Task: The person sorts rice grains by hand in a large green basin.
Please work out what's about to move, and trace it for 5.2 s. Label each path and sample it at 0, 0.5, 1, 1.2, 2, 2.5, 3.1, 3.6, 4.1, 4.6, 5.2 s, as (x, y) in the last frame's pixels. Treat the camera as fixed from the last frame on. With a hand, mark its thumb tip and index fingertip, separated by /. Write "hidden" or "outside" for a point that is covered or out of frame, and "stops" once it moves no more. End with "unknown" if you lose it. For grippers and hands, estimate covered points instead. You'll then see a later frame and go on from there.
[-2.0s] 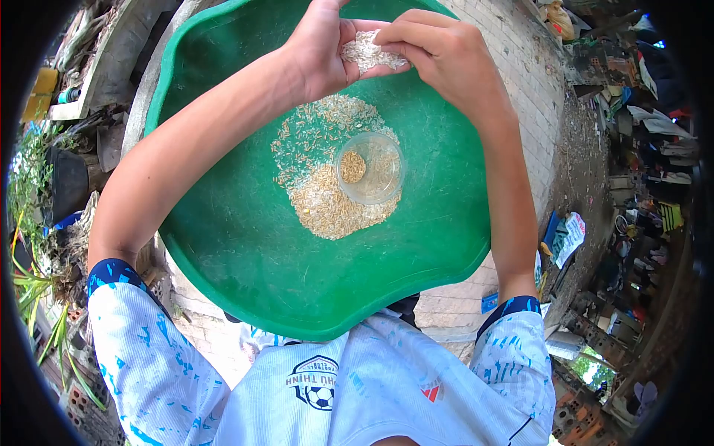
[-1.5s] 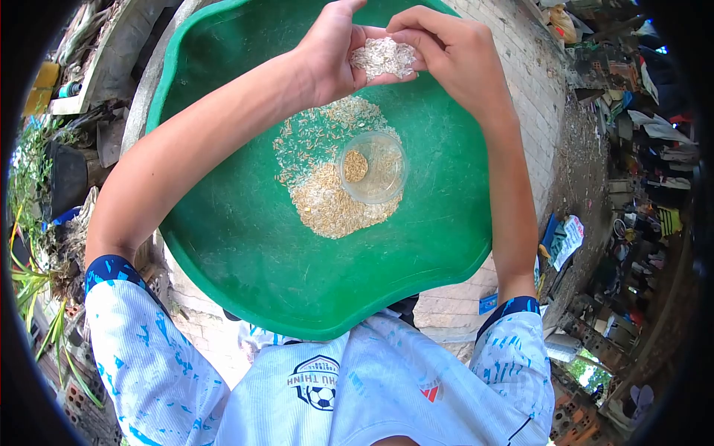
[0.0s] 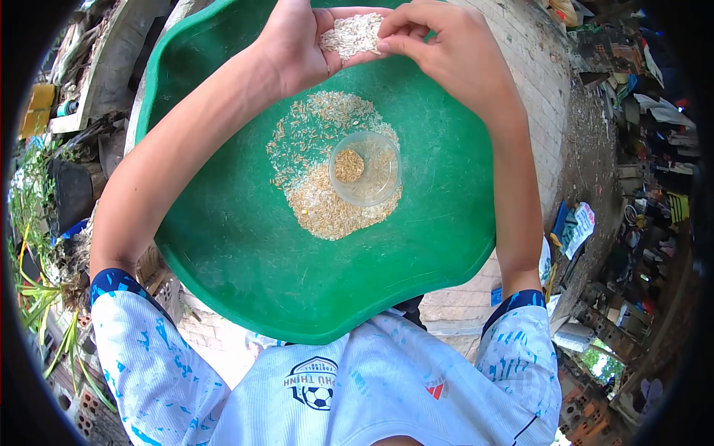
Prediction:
handful of white rice grains: (354, 35) (351, 33) (351, 29) (353, 30) (353, 32) (360, 39) (358, 35) (359, 34) (359, 36) (353, 37) (362, 48)
right hand: (390, 45)/(392, 35) (387, 38)/(390, 30) (386, 33)/(388, 24) (390, 32)/(389, 23) (387, 94)/(380, 93) (393, 25)/(390, 16) (395, 24)/(396, 15) (404, 11)/(406, 5) (399, 21)/(397, 14) (374, 85)/(365, 75) (371, 23)/(376, 22)

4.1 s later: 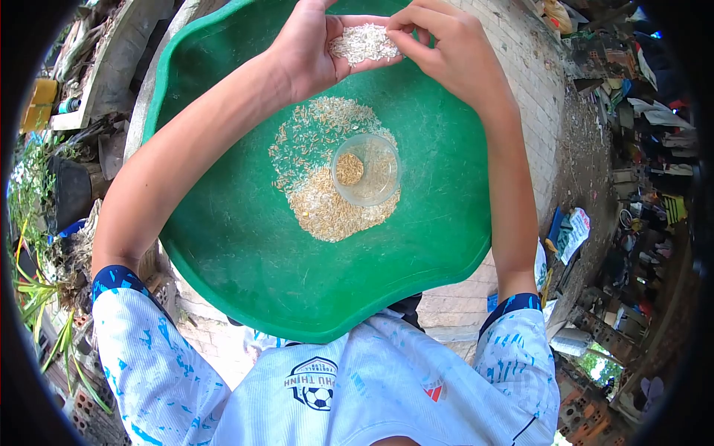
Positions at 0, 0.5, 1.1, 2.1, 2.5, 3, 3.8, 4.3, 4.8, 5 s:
handful of white rice grains: (364, 43) (358, 44) (366, 55) (366, 54) (366, 56) (363, 65) (369, 54) stops
left hand: outside/(390, 27) outside/(390, 28) outside/(386, 35) outside/(392, 36) outside/(393, 39) (354, 2)/(388, 42) outside/(393, 38) stops
right hand: (403, 30)/(401, 24) (379, 89)/(370, 80) (377, 31)/(381, 31) (382, 24)/(375, 30) (391, 58)/(387, 56) (373, 50)/(376, 42) (401, 35)/(393, 25) (400, 34)/(395, 27) (407, 28)/(405, 25) (407, 34)/(404, 28)

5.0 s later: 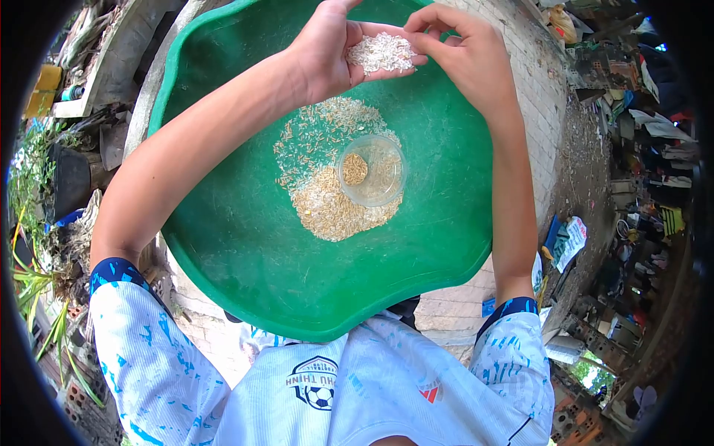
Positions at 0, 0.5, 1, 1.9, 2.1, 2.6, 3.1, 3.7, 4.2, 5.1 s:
left hand: outside/(409, 39) outside/(403, 36) outside/(404, 35) outside/(401, 37) outside/(402, 36) (388, 34)/(412, 37) outside/(412, 38) outside/(411, 38) outside/(417, 43) (380, 13)/(400, 39)
right hand: (421, 38)/(418, 33) (408, 39)/(404, 33) (412, 40)/(408, 30) (404, 44)/(400, 39) (409, 45)/(406, 36) (412, 51)/(411, 43) (392, 59)/(392, 51) (396, 43)/(402, 38) (392, 53)/(387, 47) (403, 65)/(397, 61)

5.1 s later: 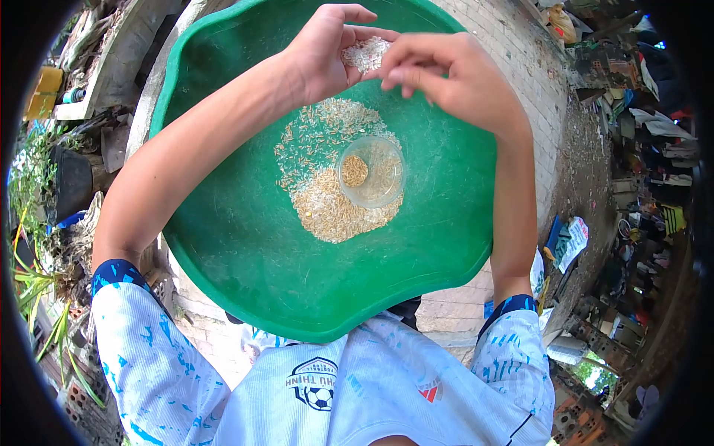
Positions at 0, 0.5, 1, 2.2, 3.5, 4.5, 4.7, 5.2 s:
left hand: (377, 15)/(398, 41) (375, 37)/(401, 36) outside/(398, 32) outside/(411, 32) outside/(430, 29) outside/(410, 31) outside/(402, 34) outside/(400, 33)
right hand: (400, 67)/(395, 62) (412, 54)/(406, 45) (408, 41)/(406, 37) (387, 61)/(388, 51) (390, 73)/(387, 69) (380, 50)/(378, 44) stops

